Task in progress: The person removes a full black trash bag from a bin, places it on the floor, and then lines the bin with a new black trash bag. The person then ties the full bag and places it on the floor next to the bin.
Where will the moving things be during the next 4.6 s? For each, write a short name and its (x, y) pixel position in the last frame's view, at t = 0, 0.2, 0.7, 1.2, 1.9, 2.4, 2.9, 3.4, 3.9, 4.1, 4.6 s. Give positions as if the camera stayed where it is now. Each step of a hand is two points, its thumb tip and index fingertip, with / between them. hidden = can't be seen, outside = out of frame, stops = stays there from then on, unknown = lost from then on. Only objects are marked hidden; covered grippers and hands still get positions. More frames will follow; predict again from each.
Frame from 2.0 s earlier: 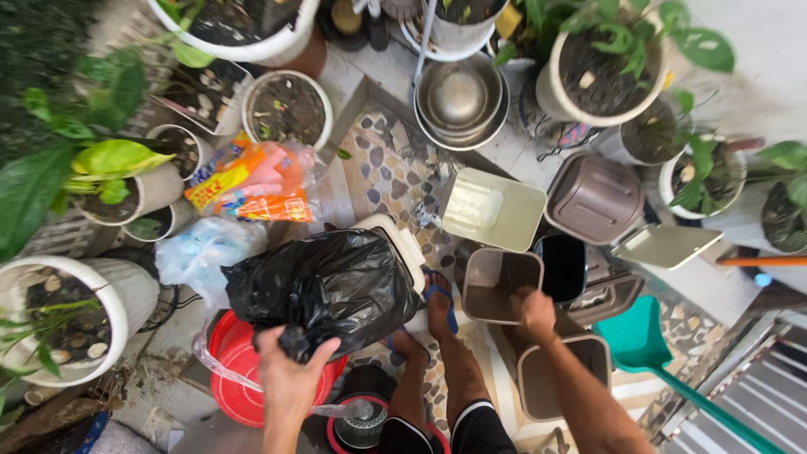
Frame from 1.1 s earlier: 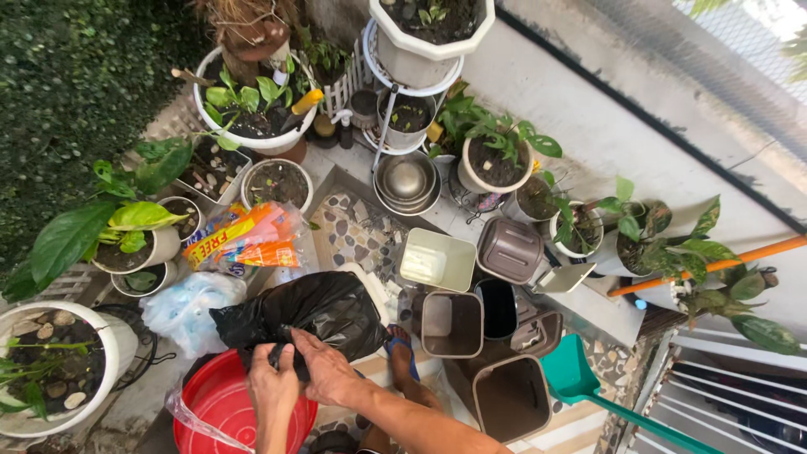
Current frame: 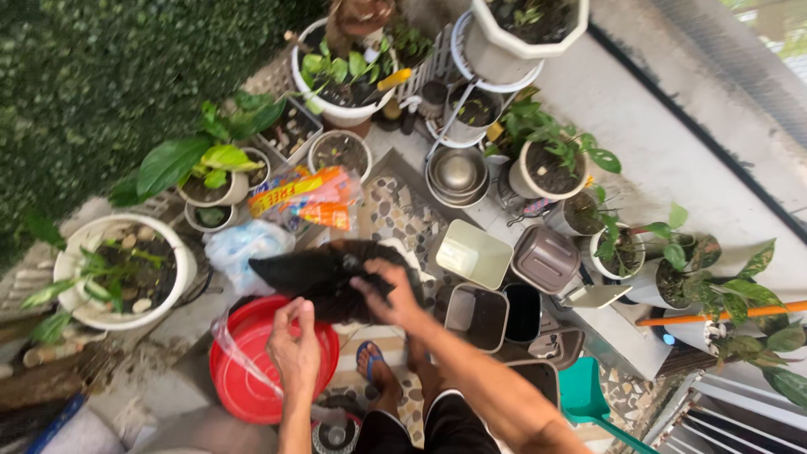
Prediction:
full black trash bag: (334, 277) (345, 277) (386, 239) (387, 204) (377, 171) (380, 180) (380, 179) (380, 173) (379, 176) (380, 177) (375, 187)
left hand: (307, 305)/(301, 303) (290, 321)/(285, 319) (304, 347)/(298, 347) (315, 361)/(309, 364) (329, 336)/(324, 341) (337, 329)/(332, 333) (339, 328)/(335, 333) (344, 328)/(341, 333) (347, 328)/(344, 333) (348, 329)/(345, 335) (353, 338)/(349, 344)
right hand: (358, 284)/(367, 274) (382, 270)/(390, 265) (410, 227)/(409, 213) (408, 185)/(405, 171) (397, 157)/(393, 144) (391, 173)/(388, 162) (389, 184)/(374, 175) (378, 189)/(376, 187) (365, 199)/(371, 202) (363, 196)/(365, 198) (376, 193)/(379, 194)

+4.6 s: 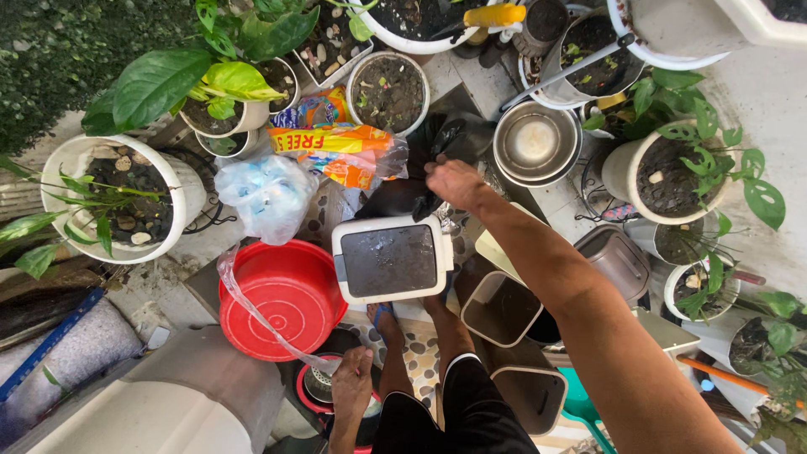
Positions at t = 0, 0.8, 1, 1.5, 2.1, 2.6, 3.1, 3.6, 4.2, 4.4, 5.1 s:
left hand: (370, 352)/(364, 352) (363, 347)/(358, 346) (362, 347)/(357, 348) (360, 346)/(355, 346) (347, 358)/(342, 355) (338, 374)/(334, 367) (326, 397)/(320, 386) stops
right hand: (437, 187)/(440, 187) (446, 169)/(452, 164) (448, 164)/(451, 159) (449, 158)/(442, 146) (491, 235)/(487, 223) (513, 352)/(512, 336) outside/(515, 437) outside outside outside outside

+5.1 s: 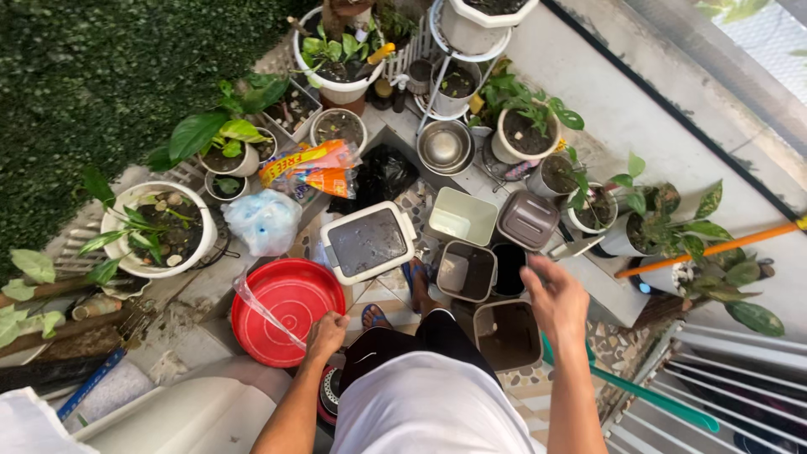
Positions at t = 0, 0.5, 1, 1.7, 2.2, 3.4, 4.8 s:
left hand: (347, 316)/(340, 319) (353, 313)/(347, 316) (355, 323)/(346, 325) (353, 331)/(345, 333) (353, 329)/(344, 331) (360, 301)/(350, 299) (339, 256)/(324, 255)
right hand: (525, 272)/(535, 259) (541, 324)/(548, 315) (525, 345)/(530, 339) (527, 339)/(523, 333) (522, 329)/(524, 324) (462, 295)/(461, 289) (421, 247)/(429, 232)

